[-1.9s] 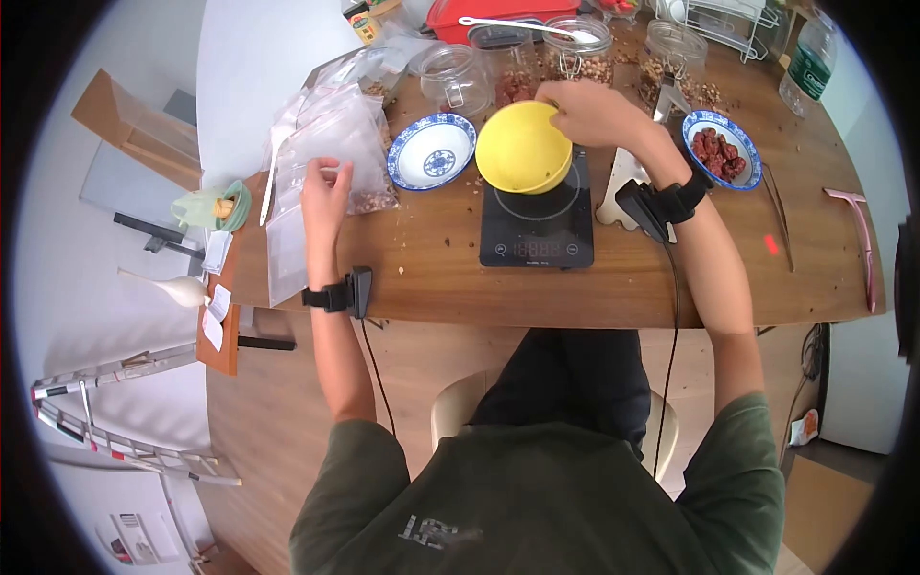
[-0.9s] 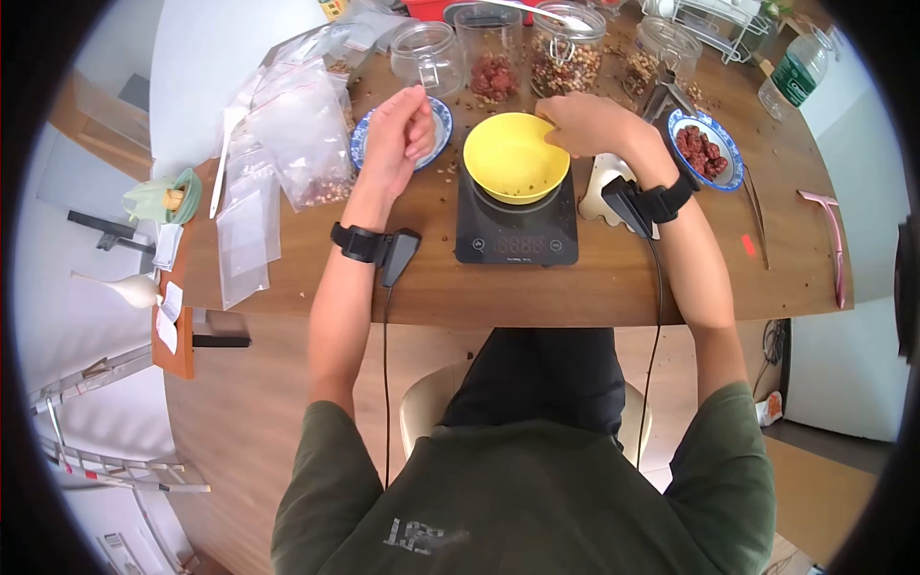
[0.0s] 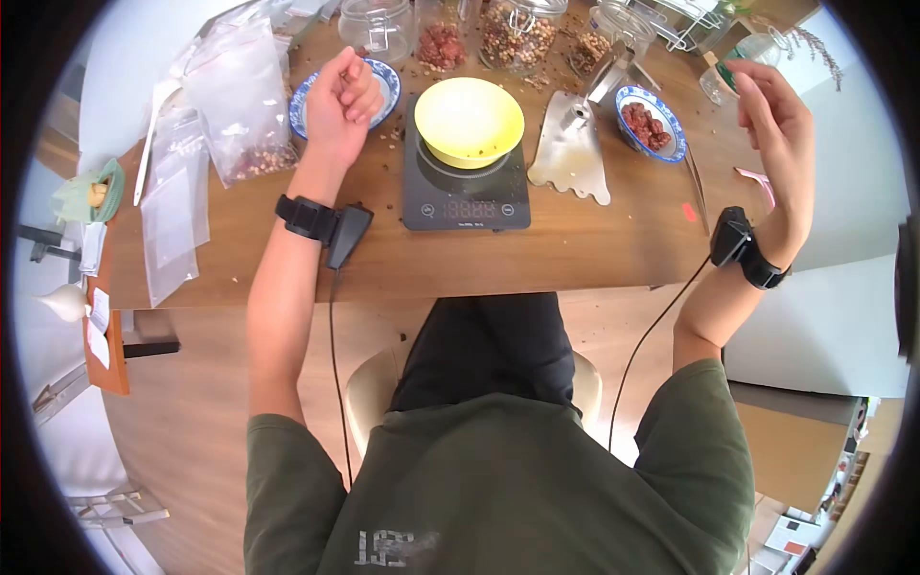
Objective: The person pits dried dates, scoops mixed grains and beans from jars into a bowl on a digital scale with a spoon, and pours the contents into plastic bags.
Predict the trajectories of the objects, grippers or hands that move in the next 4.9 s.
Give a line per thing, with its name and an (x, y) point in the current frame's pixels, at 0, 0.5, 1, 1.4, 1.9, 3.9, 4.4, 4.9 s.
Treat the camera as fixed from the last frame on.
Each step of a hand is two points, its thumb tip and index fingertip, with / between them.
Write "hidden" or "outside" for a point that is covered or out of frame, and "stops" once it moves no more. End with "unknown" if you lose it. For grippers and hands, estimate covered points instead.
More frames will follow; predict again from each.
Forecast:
metal tweezers: (697, 187) (697, 187) (698, 186) (728, 158) (693, 139) (617, 120) (729, 142) (700, 177)
right hand: (739, 78)/(727, 72) (711, 179)/(719, 176) (691, 177)/(700, 179) (722, 160)/(725, 166) (699, 152)/(708, 149) (640, 132)/(643, 131) (725, 147)/(727, 150) (699, 172)/(708, 172)

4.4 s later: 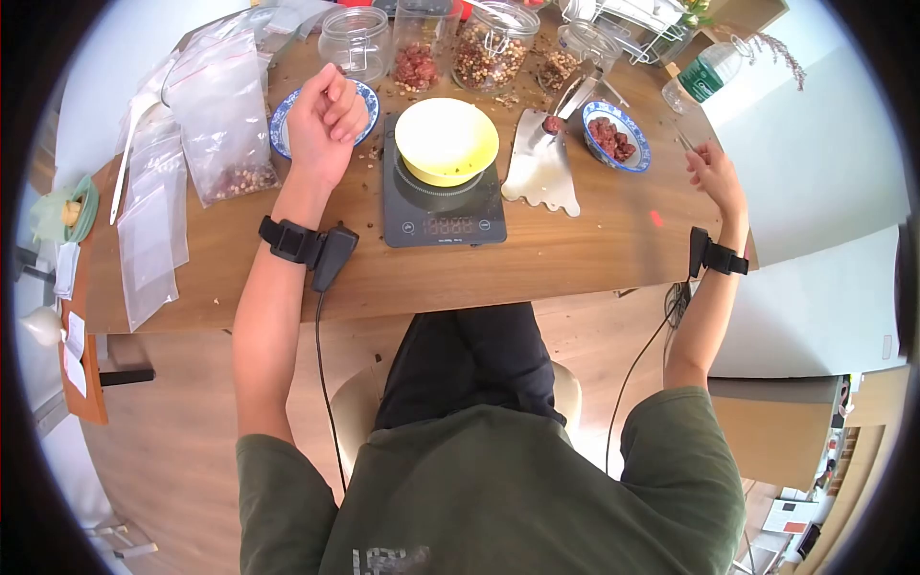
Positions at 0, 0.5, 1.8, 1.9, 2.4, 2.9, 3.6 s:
metal tweezers: (691, 149) (664, 184) (669, 192) (670, 193) hidden hidden (664, 192)
right hand: (688, 154)/(690, 157) (663, 180)/(671, 179) (566, 62)/(579, 86) (566, 63)/(576, 84) (563, 63)/(578, 86) (607, 45)/(618, 67) (656, 190)/(672, 183)

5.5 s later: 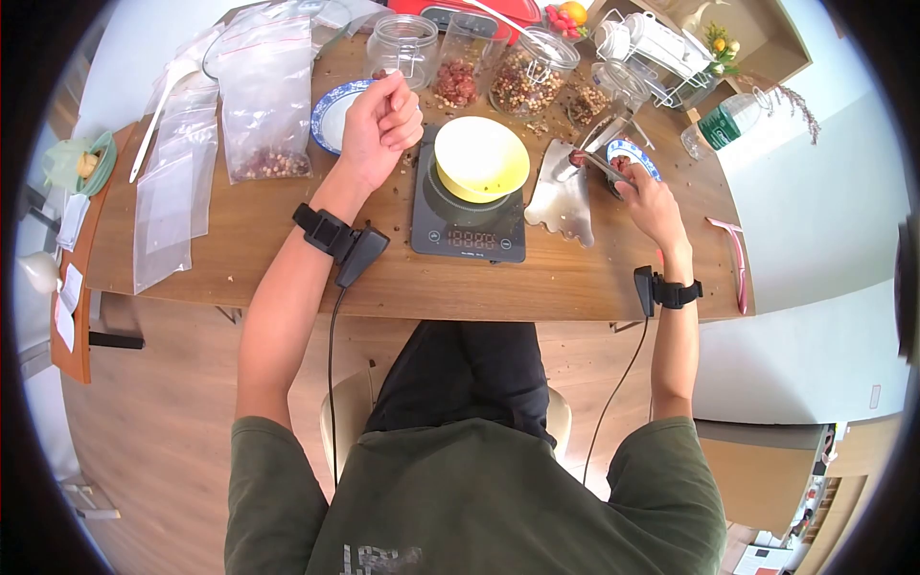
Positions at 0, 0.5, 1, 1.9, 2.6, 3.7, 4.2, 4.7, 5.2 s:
metal tweezers: (605, 168) (605, 170) (610, 178) (528, 157) (705, 205) (671, 228) (678, 230) stops
dried red date: (576, 158) (576, 159) (579, 164) (487, 168) stops
long white plastic spoon: (509, 23) (509, 23) (509, 23) (509, 23) (509, 23) (509, 23) (509, 23) (509, 23) (528, 20)
right hand: (620, 185)/(628, 176) (617, 187)/(626, 180) (626, 197)/(634, 188) (553, 175)/(563, 162) (701, 207)/(707, 207) (664, 221)/(673, 222) (709, 135)/(710, 141) (626, 12)/(633, 13) outside

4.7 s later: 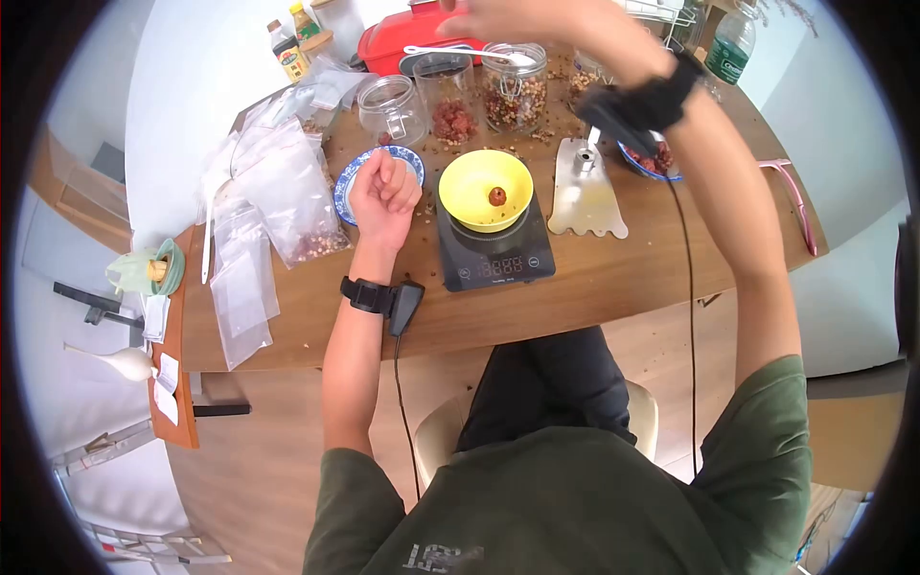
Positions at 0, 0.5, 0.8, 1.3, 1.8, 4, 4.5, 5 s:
long white plastic spoon: (467, 52) (477, 42) (489, 28) outside (618, 50) (618, 54) (640, 49) (660, 39)
right hand: (511, 7)/outside (417, 35)/(427, 26) outside outside (615, 23)/(615, 26) (634, 31)/(633, 38) (672, 38)/(669, 42) (698, 43)/(692, 42)

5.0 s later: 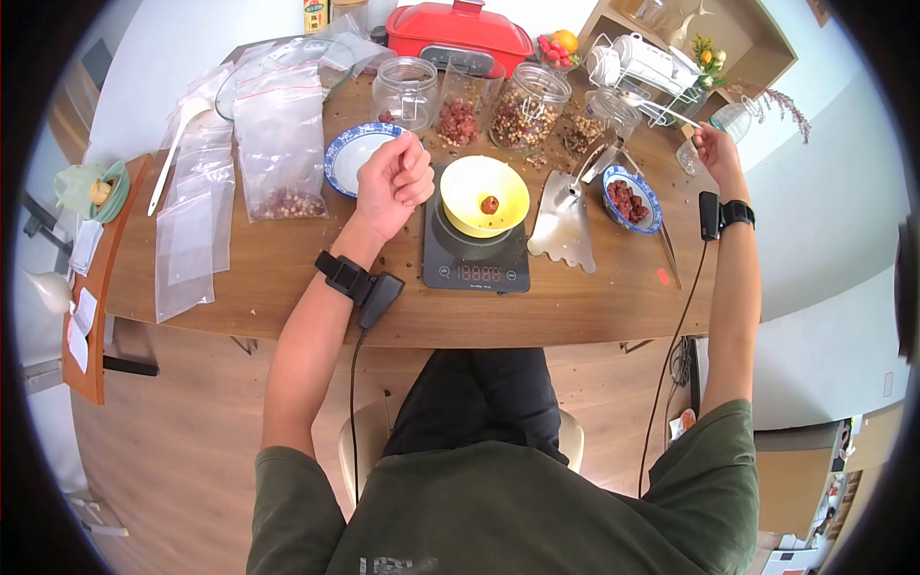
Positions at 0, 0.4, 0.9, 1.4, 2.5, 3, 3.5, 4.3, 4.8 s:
long white plastic spoon: (667, 111) (657, 94) (563, 137) (556, 131) (622, 112) (645, 115) (670, 106) (546, 158) (576, 145)
right hand: (702, 125)/(696, 122) (698, 111)/(690, 108) (616, 107)/(612, 115) (613, 104)/(600, 114) (647, 96)/(638, 99) (687, 118)/(678, 116) (714, 125)/(704, 119) (588, 134)/(577, 149) (604, 165)/(598, 154)

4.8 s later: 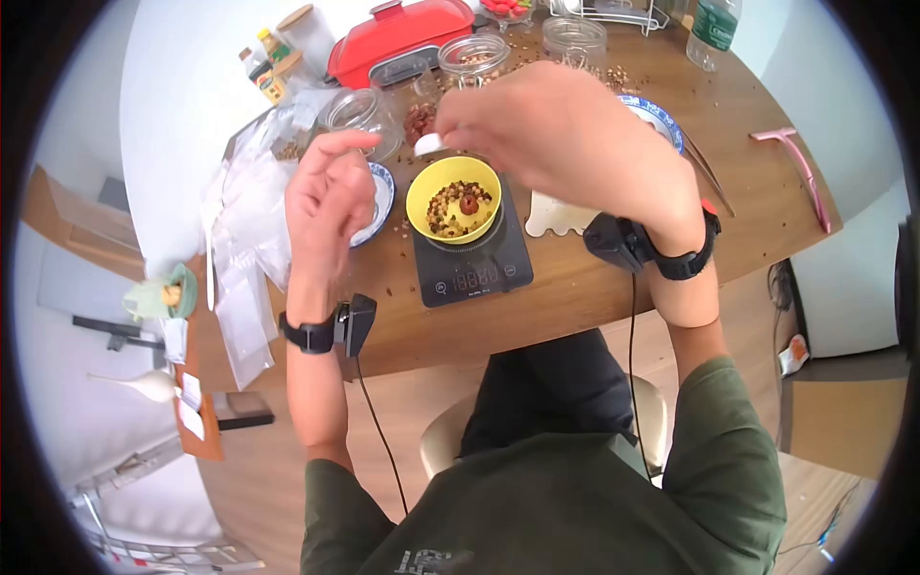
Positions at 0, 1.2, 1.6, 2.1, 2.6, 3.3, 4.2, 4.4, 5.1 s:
long white plastic spoon: (436, 142) (461, 52) (444, 60) (408, 53) (357, 135) (386, 198) (447, 58) (431, 61) (346, 105)
left hand: (347, 165)/(365, 148) (444, 42)/(451, 48) (412, 54)/(424, 54) (362, 61)/(374, 59) (291, 160)/(308, 150) (356, 217)/(367, 209) (431, 49)/(441, 55) (403, 56)/(417, 57) (278, 133)/(296, 123)
right hand: (484, 143)/(473, 134) (649, 5)/outside outside outside (585, 19)/(580, 8) (557, 86)/(571, 89) (559, 97)/(580, 98) stops

